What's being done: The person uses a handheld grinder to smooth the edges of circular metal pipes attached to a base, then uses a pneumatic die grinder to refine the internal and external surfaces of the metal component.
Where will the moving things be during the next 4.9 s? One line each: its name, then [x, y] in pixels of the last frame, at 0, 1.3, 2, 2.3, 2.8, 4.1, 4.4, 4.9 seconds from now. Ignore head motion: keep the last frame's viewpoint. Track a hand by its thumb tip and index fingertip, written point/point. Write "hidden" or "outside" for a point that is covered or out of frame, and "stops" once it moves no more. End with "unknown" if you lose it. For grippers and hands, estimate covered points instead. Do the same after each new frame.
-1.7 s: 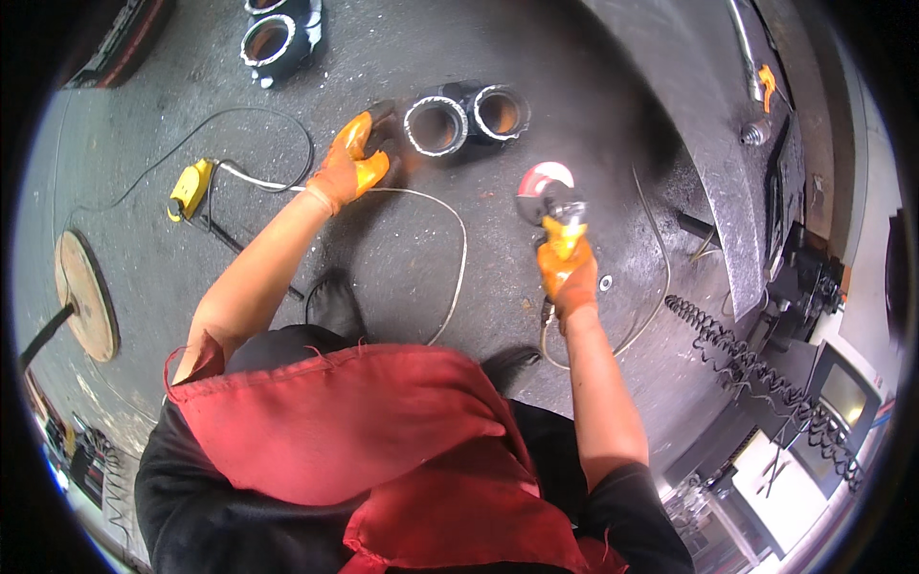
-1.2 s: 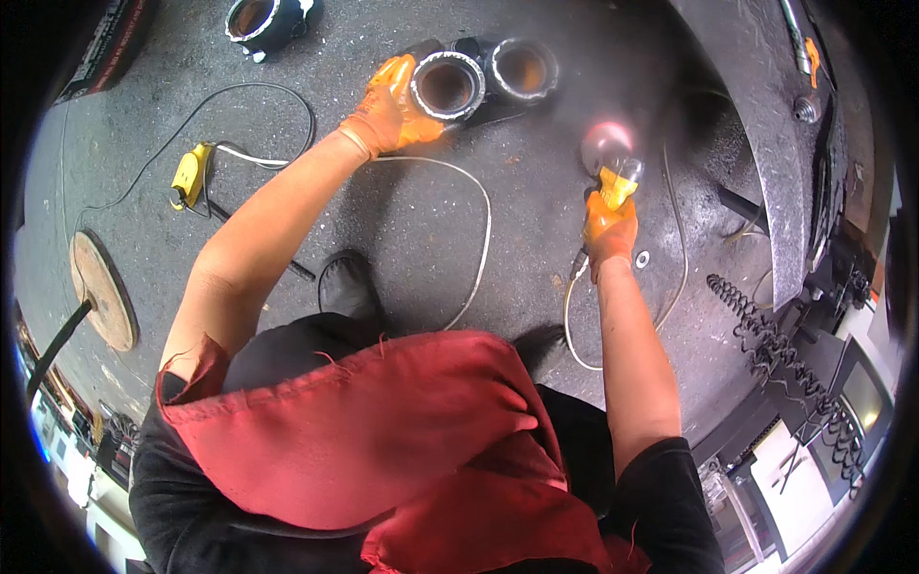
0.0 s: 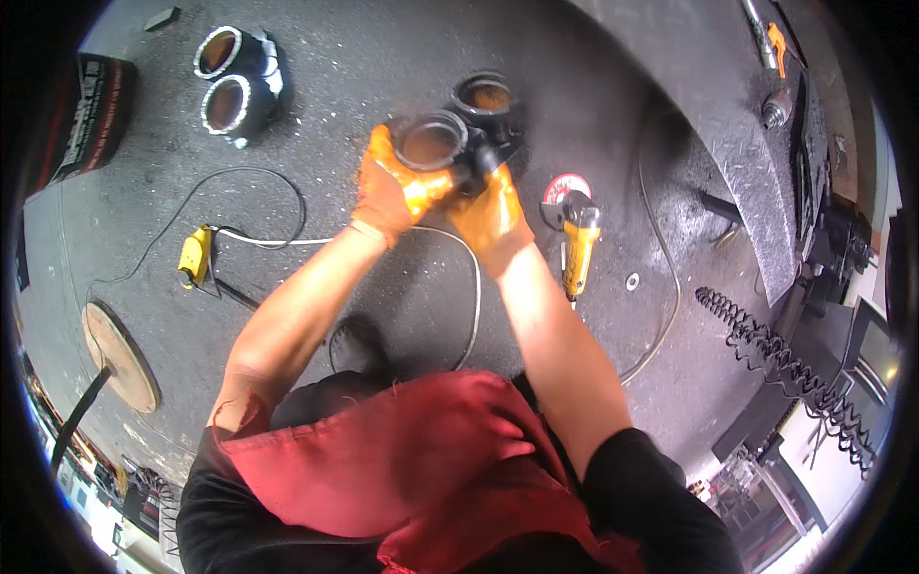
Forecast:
black twin-pipe metal component: [459, 129] outside [693, 566] [703, 530] [702, 526] [687, 540] [710, 511] [717, 485]
left hand: [457, 172]/[421, 132] outside outside/[732, 559] outside/[744, 554] outside/[761, 566] outside/[739, 521] [604, 548]/[662, 493] [621, 560]/[669, 498]
right hand: [500, 160]/[472, 151] [651, 552]/[683, 529] [733, 538]/[707, 515] [737, 518]/[699, 455] [725, 497]/[698, 443] [672, 535]/[695, 501] [715, 517]/[723, 513] [727, 481]/[683, 454]

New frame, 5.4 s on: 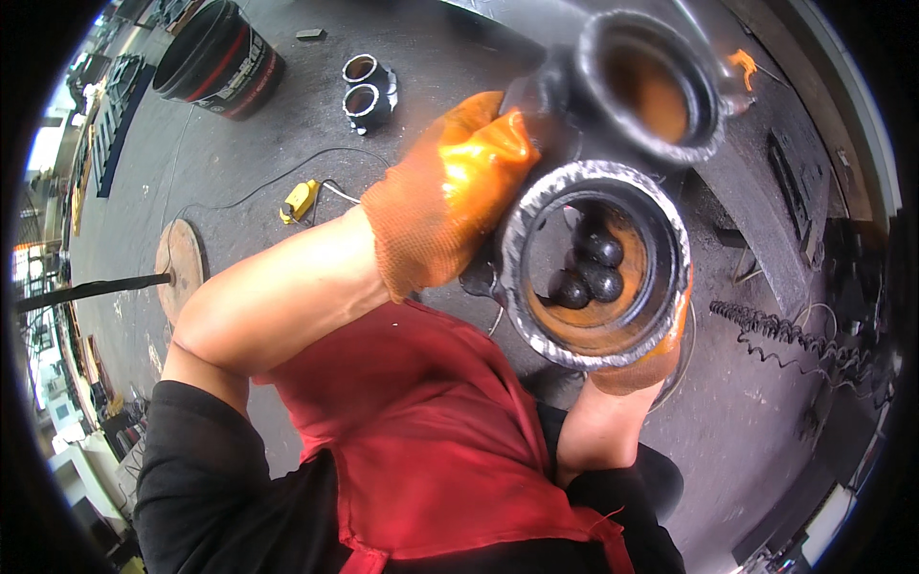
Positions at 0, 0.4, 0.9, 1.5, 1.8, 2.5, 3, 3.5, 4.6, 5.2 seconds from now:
black twin-pipe metal component: [610, 165] [620, 175] [543, 170] [467, 152] [478, 129] [465, 134] [486, 143] [502, 145] [523, 165] [508, 165]
left hand: [538, 125]/[559, 118] [538, 106]/[556, 100] [507, 171]/[537, 153] [428, 154]/[458, 151] [434, 129]/[438, 96] [440, 152]/[451, 98] [433, 148]/[440, 94] [435, 150]/[438, 101] [440, 165]/[442, 110] [437, 166]/[440, 110]
right hand: [673, 253]/[628, 211] [667, 266]/[634, 219] [597, 211]/[564, 190] [511, 172]/[485, 172] [521, 182]/[516, 161] [503, 185]/[507, 161] [543, 168]/[540, 147] [546, 189]/[543, 169] [540, 197]/[533, 182] [536, 199]/[529, 188]

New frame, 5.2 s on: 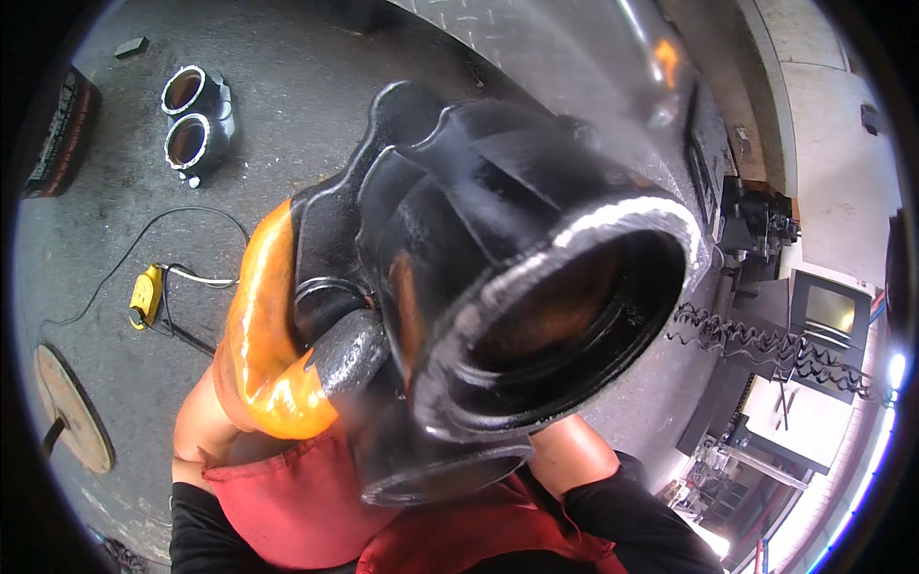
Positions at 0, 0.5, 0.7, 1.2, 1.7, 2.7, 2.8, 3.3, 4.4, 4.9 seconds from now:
black twin-pipe metal component: [474, 294] [345, 182] [313, 150] [338, 152] stops
yellow angle grinder with red disc: [496, 251] [496, 251] [494, 249] [525, 251] [603, 278] [575, 301] [565, 317] stops
silver pneumatic die grinder: [662, 115] [662, 115] [662, 115] [662, 115] [662, 115] [662, 115] [662, 115] [670, 145] [709, 318] [656, 275]
tan air hose: [596, 288] [596, 288] [596, 288] [640, 383] [600, 461] [584, 391] [602, 390] [697, 402] [703, 461] [483, 377]
left hand: [368, 326]/[327, 189] [314, 185]/[301, 142] [289, 156]/[284, 122] [386, 272]/[385, 215] [494, 294]/[506, 289] [461, 294]/[475, 285] [495, 295]/[504, 283] [556, 310]/[566, 296] [603, 332]/[586, 316] [398, 171]/[375, 126]
right hand: [480, 291]/[453, 257] [437, 270]/[455, 255] [488, 272]/[517, 261] [509, 268]/[510, 255] [622, 265]/[610, 254] [578, 285]/[588, 299] [646, 236]/[668, 244] [690, 117]/[675, 113] [741, 289]/[731, 300] [685, 245]/[677, 240]

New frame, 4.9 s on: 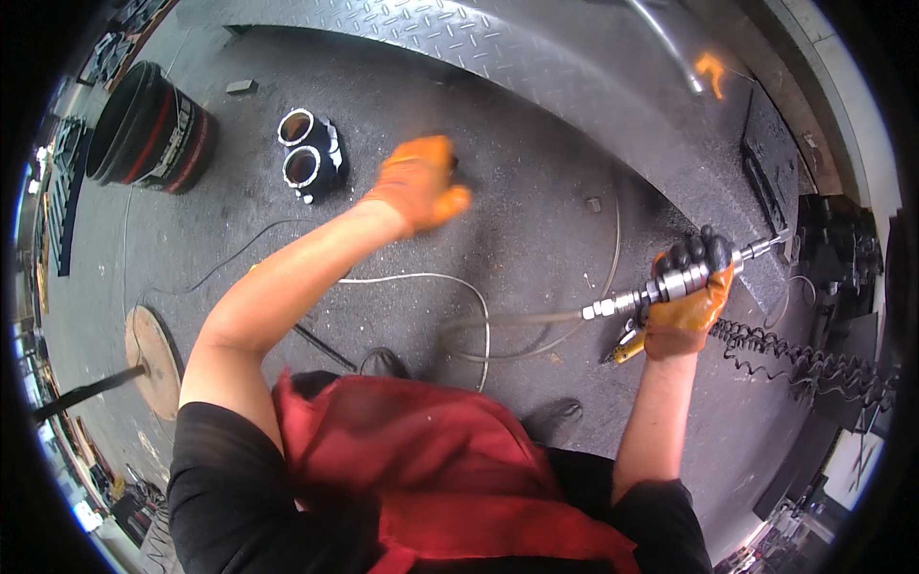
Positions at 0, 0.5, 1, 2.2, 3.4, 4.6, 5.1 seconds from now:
black twin-pipe metal component: [416, 183] [418, 186] [415, 236] [629, 56] [641, 72] [628, 65] [634, 69]
silver pneumatic die grinder: [686, 278] [657, 271] [614, 279] [730, 247] [648, 184] [647, 153] [645, 148]
tan air hose: [503, 356] [554, 394] [590, 442] [720, 382] hidden [670, 291] [667, 298]
left hand: [461, 195]/[443, 159] [407, 187]/[394, 177] [393, 228]/[399, 227] [619, 37]/[613, 26] [633, 45]/[626, 41] [614, 39]/[618, 38] [624, 43]/[624, 35]
right hand: [719, 247]/[709, 242] [638, 263]/[633, 264] [598, 294]/[602, 298] [723, 254]/[725, 250] [645, 190]/[653, 204] [641, 163]/[646, 176] [637, 163]/[642, 173]

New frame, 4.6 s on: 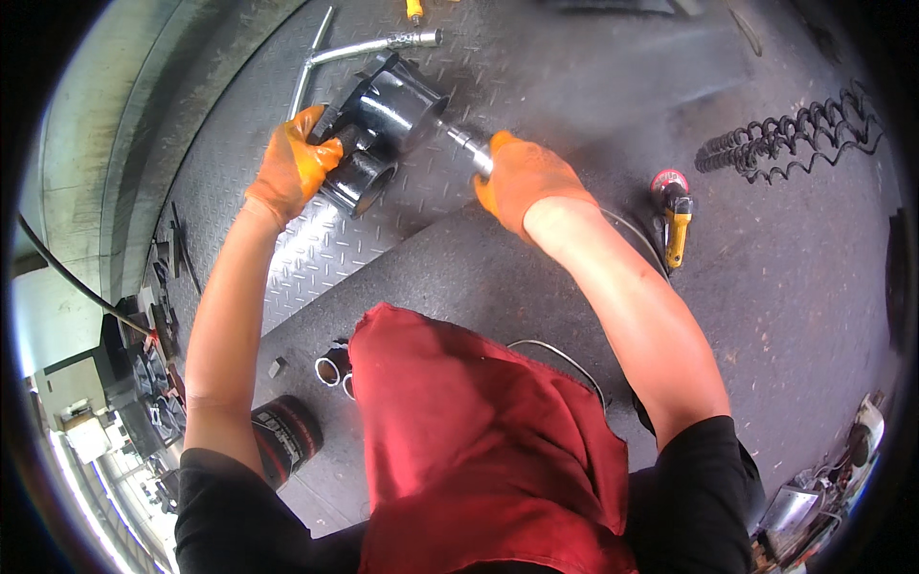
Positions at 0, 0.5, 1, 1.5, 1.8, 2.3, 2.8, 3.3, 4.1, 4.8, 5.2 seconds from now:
black twin-pipe metal component: [376, 132] [380, 130] [376, 131] [370, 133] [371, 131] [375, 130] [379, 127] [376, 130] [377, 125] [371, 138] [346, 229]
silver pneumatic die grinder: [481, 155] [476, 150] [476, 151] [473, 152] [467, 157] [472, 148] [478, 146] [469, 156] [471, 146] [696, 240] [711, 246]
tan air hose: [632, 230] [638, 234] [644, 239] [649, 245] [646, 241] [648, 240] hidden hidden [670, 239] [684, 358] [657, 352]
left hand: [341, 141]/[348, 119] [346, 136]/[344, 113] [344, 136]/[349, 119] [339, 140]/[343, 117] [341, 139]/[340, 115] [342, 141]/[345, 117] [347, 137]/[348, 111] [341, 140]/[343, 117] [343, 129]/[347, 113] [285, 144]/[319, 129] [327, 266]/[322, 235]
right hand: [484, 180]/[506, 166] [483, 182]/[503, 166] [483, 181]/[505, 167] [480, 177]/[499, 162] [479, 182]/[493, 171] [479, 175]/[491, 157] [484, 174]/[501, 155] [479, 181]/[494, 167] [470, 173]/[486, 166] [685, 265]/[689, 247] [689, 264]/[698, 251]

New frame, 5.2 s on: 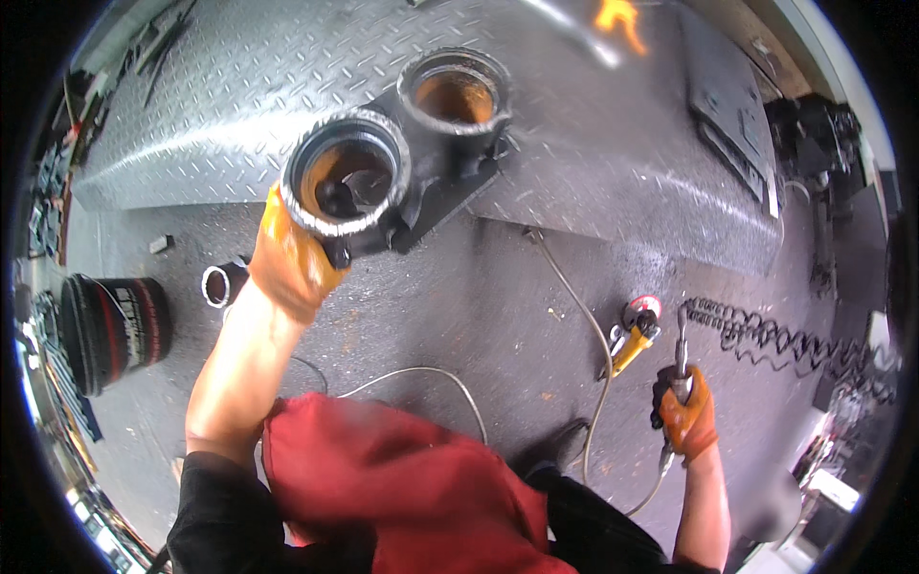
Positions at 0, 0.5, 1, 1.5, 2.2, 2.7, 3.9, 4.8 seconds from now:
black twin-pipe metal component: [402, 151] [423, 234] [422, 232] [444, 134] [511, 96] [525, 107] [525, 102] [533, 117]
silver pneumatic die grinder: [681, 382] [677, 395] [650, 407] [622, 400] [587, 282] [566, 242] [557, 228] [557, 233]
tan air hose: [589, 445] [575, 432] [572, 440] [595, 445] [630, 471] [646, 486] [644, 416] [635, 413]
left hand: [346, 175]/[363, 134] [356, 252]/[351, 212] [343, 242]/[345, 203] [343, 45]/[392, 21] outside/[549, 20] [584, 27]/[585, 37] [582, 35]/[566, 44] [532, 51]/[552, 58]
right hand: [657, 387]/[664, 380] [657, 412]/[660, 395] [626, 425]/[637, 414] [605, 408]/[617, 394] [581, 301]/[596, 285] [566, 268]/[581, 255] [569, 258]/[571, 239] [560, 257]/[573, 240]

